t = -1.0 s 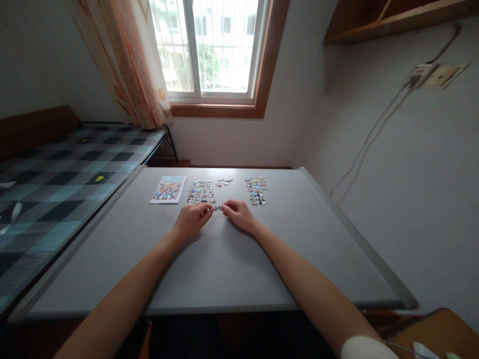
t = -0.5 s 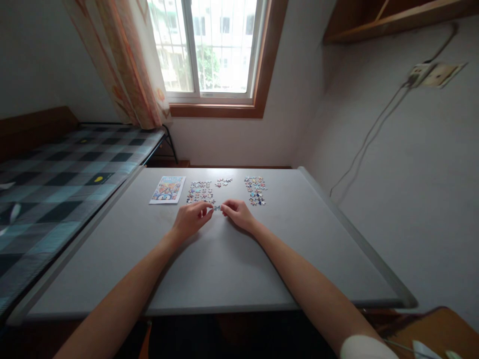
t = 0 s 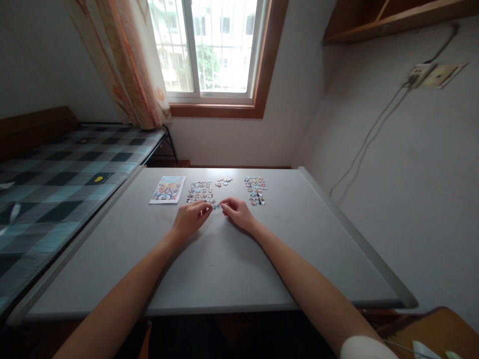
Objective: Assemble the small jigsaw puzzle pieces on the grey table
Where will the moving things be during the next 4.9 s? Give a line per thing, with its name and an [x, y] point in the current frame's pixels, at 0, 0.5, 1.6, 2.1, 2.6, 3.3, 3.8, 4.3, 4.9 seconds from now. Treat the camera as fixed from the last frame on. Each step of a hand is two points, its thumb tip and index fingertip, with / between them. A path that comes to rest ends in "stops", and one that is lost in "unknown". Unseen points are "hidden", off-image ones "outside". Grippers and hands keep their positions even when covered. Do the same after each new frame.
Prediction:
small blue-grey jigsaw piece: [216, 206] [216, 207] [214, 209] [218, 207] [217, 210] [217, 208] [239, 188] [267, 193] [267, 193]
right hand: [221, 206]/[220, 206] [220, 207]/[220, 207] [218, 211]/[217, 211] [220, 208]/[220, 211] [220, 210]/[220, 213] [219, 211]/[216, 207] [244, 191]/[242, 189] [271, 194]/[270, 191] [270, 193]/[269, 193]

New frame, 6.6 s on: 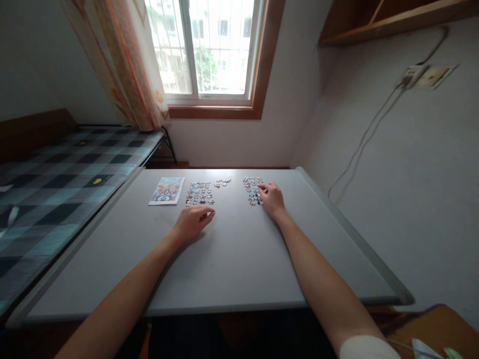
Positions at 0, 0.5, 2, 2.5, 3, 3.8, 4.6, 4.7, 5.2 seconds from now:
small teal jigsaw piece: [224, 184] hidden [224, 211] [221, 209] [219, 213] stops
left hand: [213, 214]/[214, 214] [213, 214]/[214, 215] [217, 223]/[207, 230] [216, 221]/[212, 223] [213, 215]/[217, 211] stops
right hand: [260, 189]/[256, 188] [219, 195]/[221, 186] [223, 211]/[224, 209] [222, 210]/[222, 208] [219, 214]/[222, 209] [219, 213]/[220, 211] [219, 211]/[221, 215] stops

